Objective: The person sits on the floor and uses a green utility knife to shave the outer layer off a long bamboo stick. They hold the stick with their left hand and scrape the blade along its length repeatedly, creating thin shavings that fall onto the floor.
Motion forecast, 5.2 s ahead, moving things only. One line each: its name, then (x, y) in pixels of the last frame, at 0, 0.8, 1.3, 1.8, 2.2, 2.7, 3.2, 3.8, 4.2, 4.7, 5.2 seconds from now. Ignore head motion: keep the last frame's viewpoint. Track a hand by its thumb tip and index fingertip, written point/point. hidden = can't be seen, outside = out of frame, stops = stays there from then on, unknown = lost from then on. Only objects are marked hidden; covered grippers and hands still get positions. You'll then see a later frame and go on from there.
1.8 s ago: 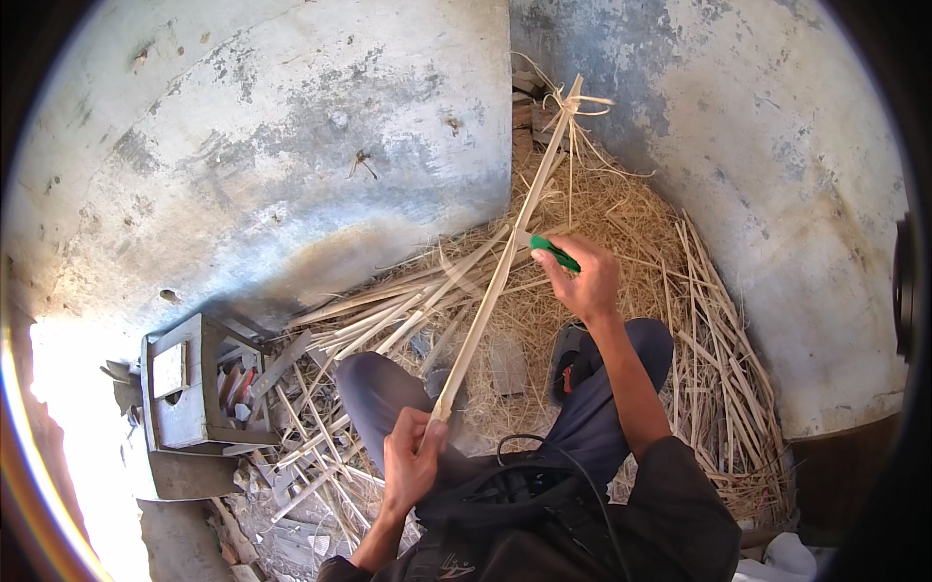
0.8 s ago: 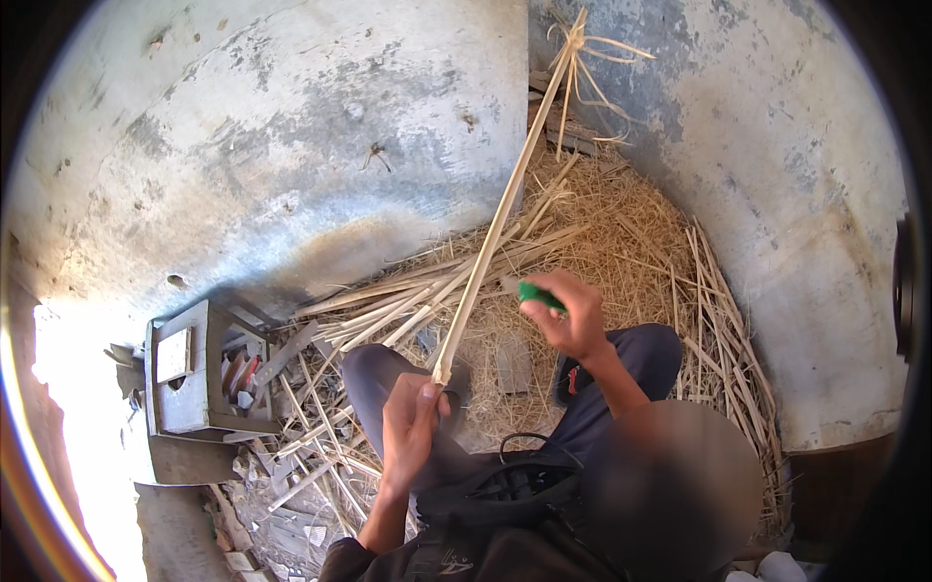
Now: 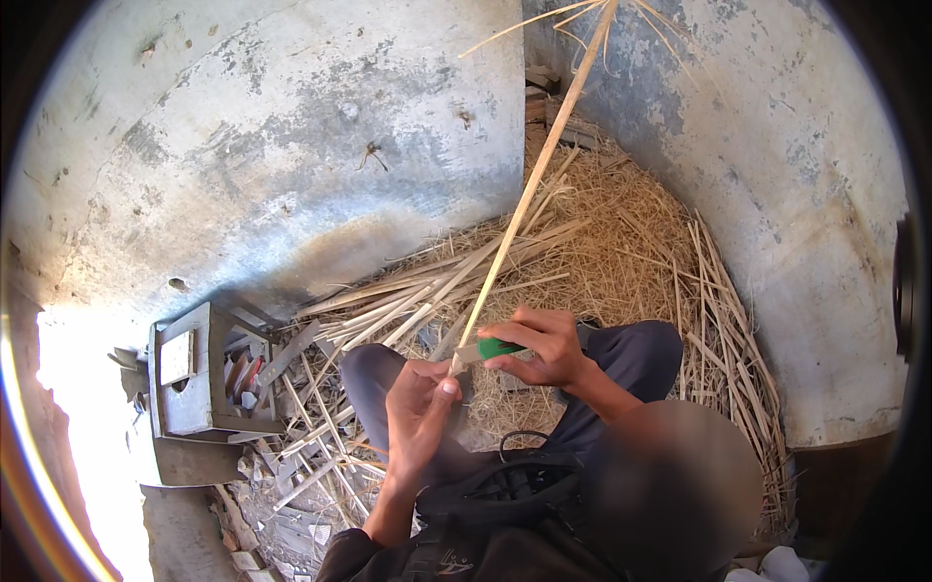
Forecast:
long bamboo stick: (534, 182) (548, 182) (538, 186) (536, 189) (532, 191) (524, 195) (521, 217) (528, 252) (537, 286) (469, 219) (523, 185)
green utility knife: (494, 348) (498, 349) (493, 345) (493, 342) (493, 335) (505, 309) (526, 286) (571, 239) (607, 215) (544, 347) (526, 329)
left hand: (451, 377)/(448, 369) (455, 378)/(458, 369) (450, 378)/(453, 375) (446, 380)/(450, 381) (444, 377)/(448, 379) (440, 379)/(445, 382) (437, 395)/(441, 399) (433, 424)/(435, 426) (424, 448)/(427, 448) (411, 401)/(420, 405) (443, 377)/(445, 373)
right hand: (483, 366)/(486, 332) (488, 365)/(491, 334) (484, 361)/(491, 330) (482, 357)/(490, 322) (484, 349)/(494, 320) (494, 320)/(506, 293) (515, 289)/(528, 270) (557, 236)/(565, 228) (591, 210)/(599, 208) (531, 354)/(543, 341) (511, 345)/(516, 316)

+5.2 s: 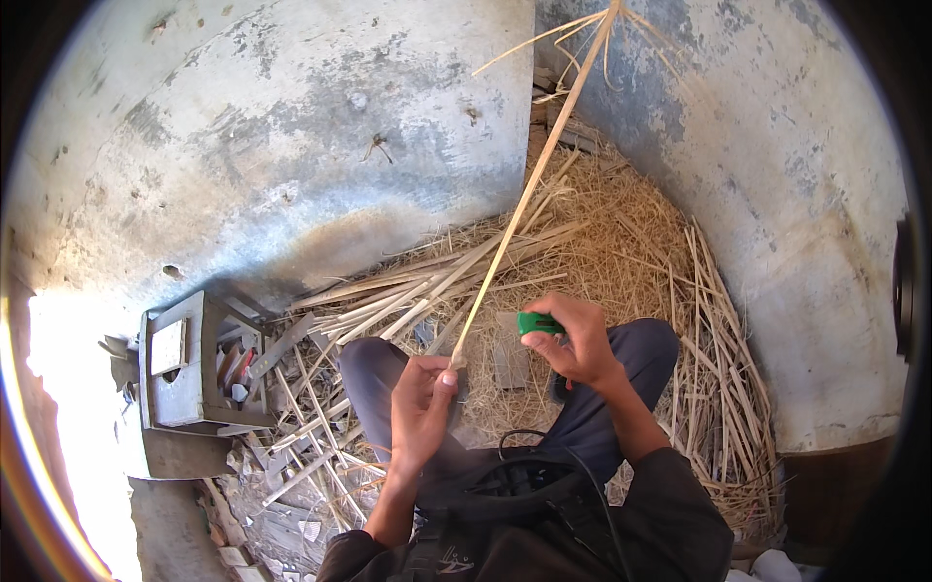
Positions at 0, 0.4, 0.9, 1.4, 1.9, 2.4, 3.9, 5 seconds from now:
long bamboo stick: (534, 180) (571, 179) (590, 185) (574, 181) (564, 181) (604, 232) (593, 191) (610, 211)
green utility knife: (534, 323) (508, 343) (509, 349) (511, 349) (509, 349) (628, 256) (523, 354) (580, 314)
left hand: (449, 370)/(450, 366) (461, 372)/(459, 363) (472, 377)/(471, 362) (473, 378)/(471, 367) (470, 380)/(468, 369) (469, 407)/(467, 397) (472, 395)/(466, 381) (475, 412)/(469, 405)
right hand: (519, 338)/(524, 310) (495, 362)/(499, 331) (497, 368)/(503, 339) (496, 366)/(508, 335) (497, 363)/(510, 333) (593, 266)/(598, 255) (502, 370)/(517, 339) (556, 324)/(574, 298)

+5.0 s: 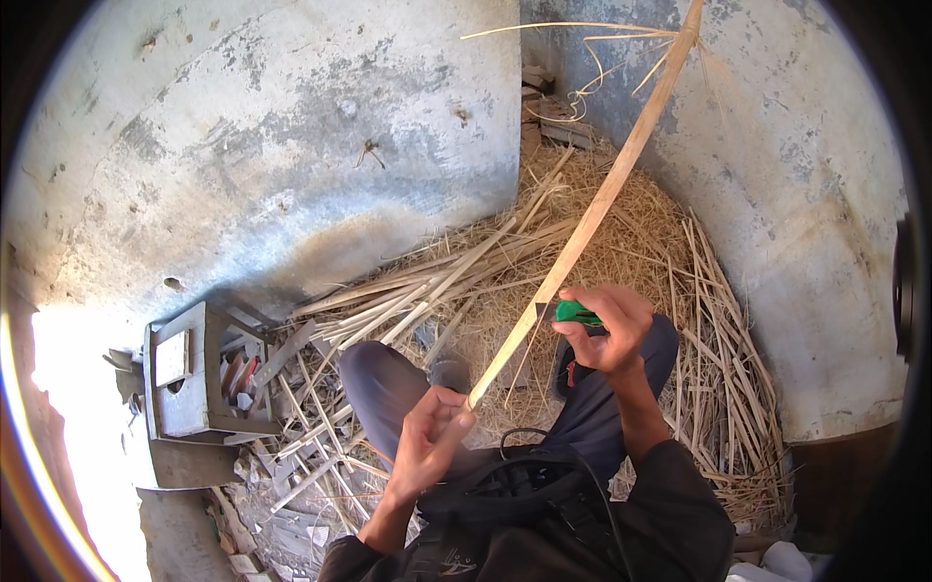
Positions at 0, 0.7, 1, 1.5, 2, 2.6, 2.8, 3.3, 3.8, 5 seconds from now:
long bamboo stick: (600, 207) (575, 252) (561, 256) (499, 178) (525, 172) (531, 172) (538, 172) (537, 170) (538, 178) (545, 205)
green utility knife: (572, 311) (624, 222) (650, 176) (571, 261) (497, 344) (498, 353) (500, 356) (502, 355) (504, 352) (557, 284)
left hand: (472, 412)/(466, 406) (454, 434)/(455, 429) (447, 431)/(449, 431) (430, 383)/(436, 384) (448, 374)/(463, 379) (459, 380)/(465, 371) (461, 385)/(467, 375) (459, 386)/(465, 380) (456, 389)/(470, 384) (456, 405)/(470, 404)
right hand: (548, 322)/(566, 295) (608, 221)/(614, 212) (633, 171)/(638, 167) (558, 273)/(562, 260) (488, 363)/(489, 323) (489, 371)/(493, 333) (489, 373)/(493, 337) (491, 369)/(497, 336) (492, 368)/(499, 332) (542, 289)/(553, 264)

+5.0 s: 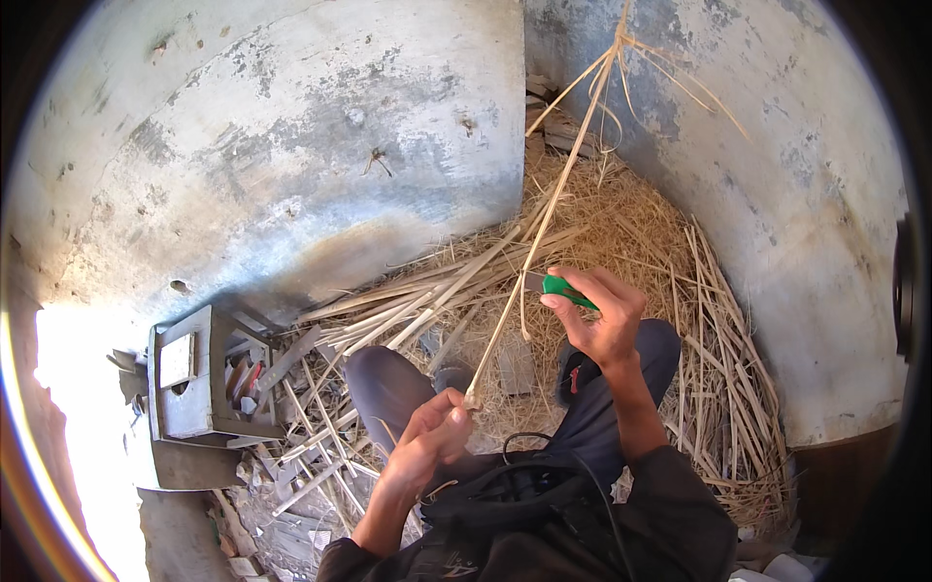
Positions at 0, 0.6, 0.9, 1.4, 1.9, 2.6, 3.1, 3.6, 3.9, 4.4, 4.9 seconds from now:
long bamboo stick: (550, 212) (544, 237) (542, 251) (558, 283) (470, 204) (478, 182) (492, 177) (605, 203) (611, 202) (511, 169) (521, 151)
green utility knife: (562, 290) (573, 269) (590, 243) (659, 208) (559, 324) (564, 264) (565, 233) hidden hidden hidden (568, 197)
left hand: (461, 408)/(475, 407) (453, 424)/(465, 425) (453, 429)/(463, 430) (443, 442)/(444, 450) (421, 380)/(444, 386) (429, 367)/(454, 374) (437, 368)/(459, 375) (524, 362)/(536, 357) (524, 334)/(533, 331) (471, 299)/(465, 306) (453, 320)/(472, 321)
right hand: (547, 295)/(558, 270) (558, 268)/(568, 250) (574, 241)/(584, 228) (641, 198)/(641, 197) (556, 335)/(561, 323) (582, 238)/(581, 231) (565, 245)/(575, 248) (516, 271)/(525, 269) (486, 273)/(493, 271) (508, 271)/(516, 265) (563, 202)/(561, 211)

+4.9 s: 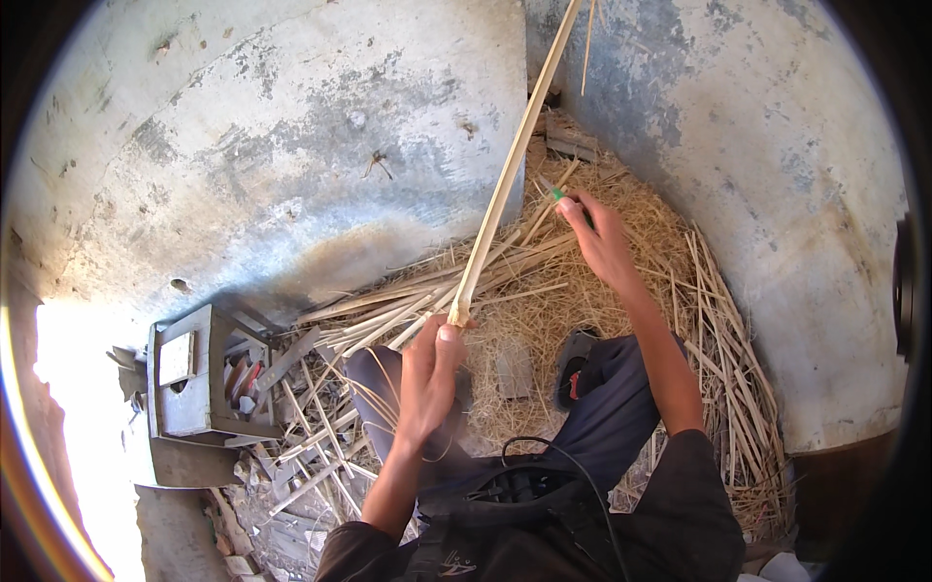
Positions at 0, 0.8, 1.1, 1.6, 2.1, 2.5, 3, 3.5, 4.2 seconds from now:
long bamboo stick: (515, 156) (550, 168) (550, 170) (542, 168) (531, 170) (533, 170) (547, 185) (555, 230) (521, 246)
green utility knife: (564, 201) (518, 316) (516, 319) (514, 316) (510, 313) (517, 300) (562, 250) (601, 213) (622, 192)
left hand: (447, 324)/(467, 325) (477, 349)/(473, 316) (473, 353)/(465, 320) (469, 357)/(462, 324) (465, 356)/(458, 327) (464, 359)/(455, 331) (464, 378)/(461, 352) (453, 413)/(455, 392) (435, 417)/(447, 403)
right hand: (559, 206)/(557, 215) (508, 335)/(514, 297) (505, 338)/(512, 301) (505, 331)/(513, 294) (500, 330)/(510, 294) (503, 319)/(516, 289) (546, 255)/(557, 232) (587, 214)/(592, 201) (613, 190)/(615, 188)

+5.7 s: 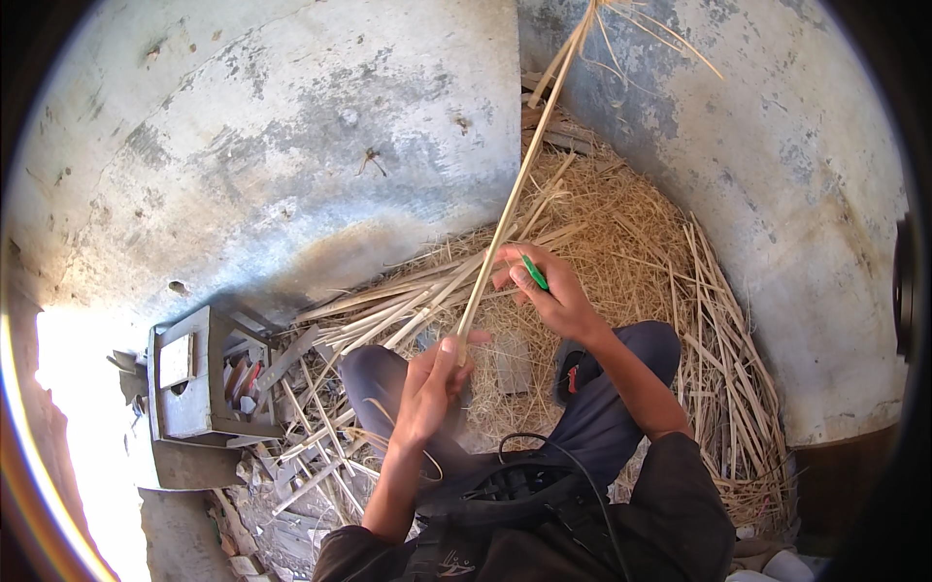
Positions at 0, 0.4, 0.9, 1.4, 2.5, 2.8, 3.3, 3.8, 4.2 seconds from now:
long bamboo stick: (524, 172) (514, 159) (532, 161) (517, 161) (512, 161) (514, 162) (513, 164) (518, 170) (519, 197)
green utility knife: (533, 272) (505, 306) (494, 326) (486, 337) (490, 320) (490, 320) (496, 308) (505, 294) (535, 256)
left hand: (451, 337)/(483, 341) (446, 337)/(469, 343) (462, 344)/(462, 342) (507, 365)/(457, 336) (464, 341)/(457, 340) (462, 343)/(456, 338) (461, 348)/(453, 350) (456, 361)/(451, 361) (454, 388)/(446, 389)
right hand: (508, 271)/(492, 250) (494, 324)/(496, 300) (481, 346)/(490, 313) (475, 353)/(483, 323) (476, 339)/(486, 305) (476, 338)/(486, 304) (480, 323)/(493, 293) (491, 304)/(503, 279) (517, 262)/(527, 246)

